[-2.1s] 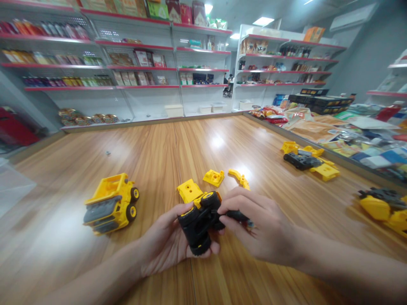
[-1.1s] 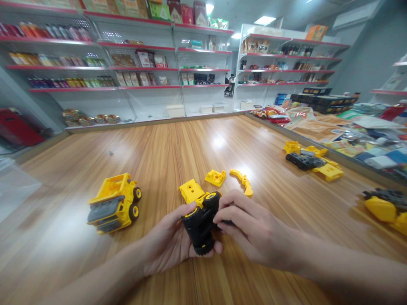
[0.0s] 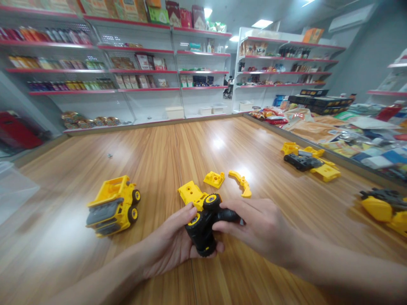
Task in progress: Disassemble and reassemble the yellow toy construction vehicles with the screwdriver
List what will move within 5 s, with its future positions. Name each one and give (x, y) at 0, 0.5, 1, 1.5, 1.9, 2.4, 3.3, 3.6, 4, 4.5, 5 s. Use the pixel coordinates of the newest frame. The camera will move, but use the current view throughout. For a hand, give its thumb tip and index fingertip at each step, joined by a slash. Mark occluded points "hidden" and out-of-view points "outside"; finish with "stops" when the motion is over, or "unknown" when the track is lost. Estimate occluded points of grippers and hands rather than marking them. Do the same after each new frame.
yellow toy truck with black chassis: (203, 224) (201, 222) (199, 208) (190, 201) (194, 201) (192, 202) (190, 203) (190, 203) (190, 204) (191, 206) (199, 213)
black screwdriver: (228, 216) (221, 221) (217, 206) (213, 201) (222, 204) (220, 207) (217, 204) (217, 207) (218, 213) (219, 216) (246, 185)
left hand: (196, 208)/(217, 210) (192, 204)/(218, 218) (195, 213)/(199, 195) (196, 212)/(187, 199) (199, 216)/(190, 201) (190, 216)/(188, 202) (192, 216)/(185, 203) (192, 216)/(184, 203) (190, 217)/(187, 203) (189, 220)/(186, 202) (203, 232)/(190, 199)
right hand: (218, 228)/(223, 214) (221, 232)/(218, 221) (219, 217)/(208, 204) (216, 201)/(210, 207) (220, 207)/(214, 204) (218, 213)/(214, 208) (216, 210)/(211, 203) (213, 209)/(213, 214) (213, 217)/(221, 225) (212, 213)/(222, 233) (243, 192)/(238, 191)

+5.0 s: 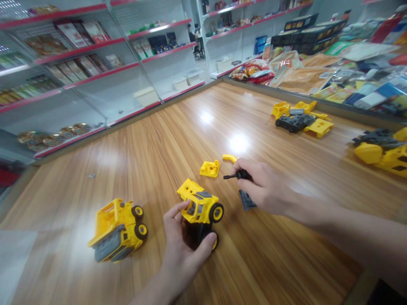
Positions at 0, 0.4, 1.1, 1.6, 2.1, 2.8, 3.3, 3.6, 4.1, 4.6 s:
yellow toy truck with black chassis: (202, 216) (212, 230) (214, 228) (211, 225) (210, 225) (216, 231) (207, 224) (197, 228) (201, 231) (220, 244)
black screwdriver: (241, 175) (233, 202) (254, 172) hidden hidden hidden (237, 194) (236, 189) (235, 204) (234, 206)
flat yellow plate with two holes: (188, 190) (188, 190) (188, 190) (188, 190) (188, 190) (188, 190) (188, 190) (188, 190) (188, 190) (196, 192)
dark gray square toy part: (247, 200) (247, 200) (247, 200) (247, 197) (241, 202) (229, 200) (228, 195) (226, 197) (224, 195) (222, 189)
left hand: (211, 232)/(188, 206) (214, 237)/(206, 206) (207, 239)/(205, 206) (203, 226)/(199, 224) (200, 226)/(199, 223) (202, 234)/(202, 229) (202, 230)/(194, 237) (168, 221)/(176, 229) (172, 205)/(175, 190) (193, 212)/(190, 196)
right hand: (240, 184)/(234, 184) (221, 230)/(217, 206) (246, 177)/(245, 183) (248, 199)/(246, 196) (246, 216)/(245, 202) (232, 208)/(227, 199) (230, 199)/(224, 190) (231, 191)/(227, 192) (234, 205)/(227, 208) (233, 208)/(225, 208)

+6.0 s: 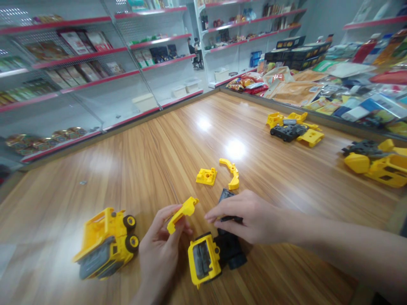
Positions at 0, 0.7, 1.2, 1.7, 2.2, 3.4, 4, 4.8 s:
yellow toy truck with black chassis: (215, 255) (215, 255) (216, 260) (206, 240) (208, 249) (208, 248) (208, 249) (225, 260)
black screwdriver: (230, 219) (233, 225) (246, 202) (236, 217) (235, 223) (233, 203) (231, 204) (234, 200)
flat yellow plate with two holes: (182, 214) (194, 241) (215, 218) (221, 230) (223, 237) (222, 233) (224, 234) (239, 239)
left hand: (184, 220)/(180, 209) (193, 243)/(197, 226) (214, 293)/(197, 241) (203, 254)/(199, 229) (208, 262)/(216, 257) (207, 260)/(213, 254) (215, 283)/(196, 225) (233, 299)/(227, 252)
right hand: (219, 226)/(208, 222) (216, 253)/(201, 233) (232, 239)/(211, 199) (240, 241)/(216, 221) (240, 247)/(215, 229) (234, 206)/(230, 209) (229, 206)/(224, 209) (228, 203)/(223, 205)

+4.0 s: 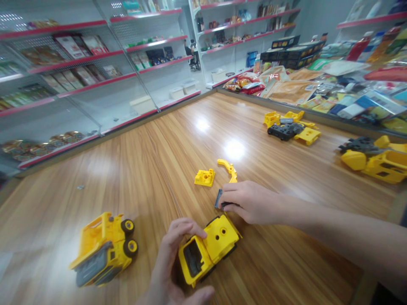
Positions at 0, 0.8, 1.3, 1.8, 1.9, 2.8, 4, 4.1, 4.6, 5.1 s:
yellow toy truck with black chassis: (205, 252) (223, 263) (206, 247) (186, 228) (189, 230) (203, 221) (203, 222) (203, 221) (196, 218) (197, 218)
black screwdriver: (229, 205) (232, 201) (241, 190) (236, 232) (234, 231) (227, 229) (220, 219) (232, 219) (224, 217) (223, 219)
flat yellow plate with two holes: (220, 236) (236, 240) (217, 224) (204, 200) (206, 201) (222, 248) (197, 254) (197, 253) (201, 248) (205, 249)
left hand: (213, 287)/(193, 228) (232, 303)/(225, 254) (202, 281)/(205, 231) (155, 230)/(186, 212) (156, 231)/(187, 219) (191, 234)/(200, 232) (187, 230)/(204, 215) (188, 230)/(204, 215) (190, 234)/(195, 212) (194, 241)/(194, 223)
right hand: (227, 207)/(222, 210) (225, 204)/(221, 207) (229, 192)/(224, 194) (227, 238)/(219, 241) (226, 236)/(218, 239) (221, 233)/(218, 236) (229, 223)/(214, 224) (227, 224)/(213, 219) (227, 228)/(218, 219) (229, 234)/(216, 224)

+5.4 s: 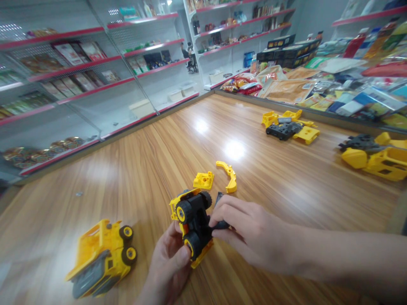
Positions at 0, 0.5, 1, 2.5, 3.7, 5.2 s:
yellow toy truck with black chassis: (192, 225) (186, 222) (182, 217) (184, 218) (184, 221) (174, 267)
black screwdriver: (219, 225) (218, 220) (214, 217) (212, 220) (218, 221) (219, 244)
flat yellow plate with two holes: (202, 255) (199, 250) (196, 245) (197, 246) (194, 255) hidden
left hand: (191, 248)/(189, 233) (194, 252)/(181, 240) (187, 240)/(177, 233) (187, 239)/(180, 228) (189, 244)/(182, 228) (199, 260)/(192, 234)
right hand: (218, 230)/(214, 231) (224, 230)/(210, 221) (222, 221)/(208, 219) (219, 229)/(214, 224) (218, 228)/(220, 225) (224, 257)/(221, 249)

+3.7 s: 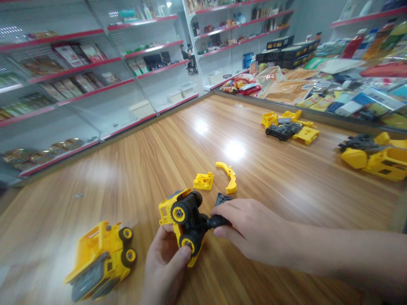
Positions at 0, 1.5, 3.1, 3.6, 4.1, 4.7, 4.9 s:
yellow toy truck with black chassis: (184, 222) (173, 269) hidden hidden (173, 250) (170, 250) (174, 247)
black screwdriver: (218, 222) (219, 246) (217, 245) (219, 241) (221, 227) (247, 190) (247, 184)
flat yellow plate with two holes: (194, 257) hidden hidden hidden hidden (177, 288) (168, 291)
left hand: (189, 245)/(182, 229) (199, 262)/(192, 235) unknown
right hand: (218, 229)/(220, 227) (224, 258)/(221, 251) (226, 250)/(222, 248) (221, 255)/(223, 250) (218, 239)/(230, 241) (238, 192)/(241, 200) (236, 186)/(241, 193)

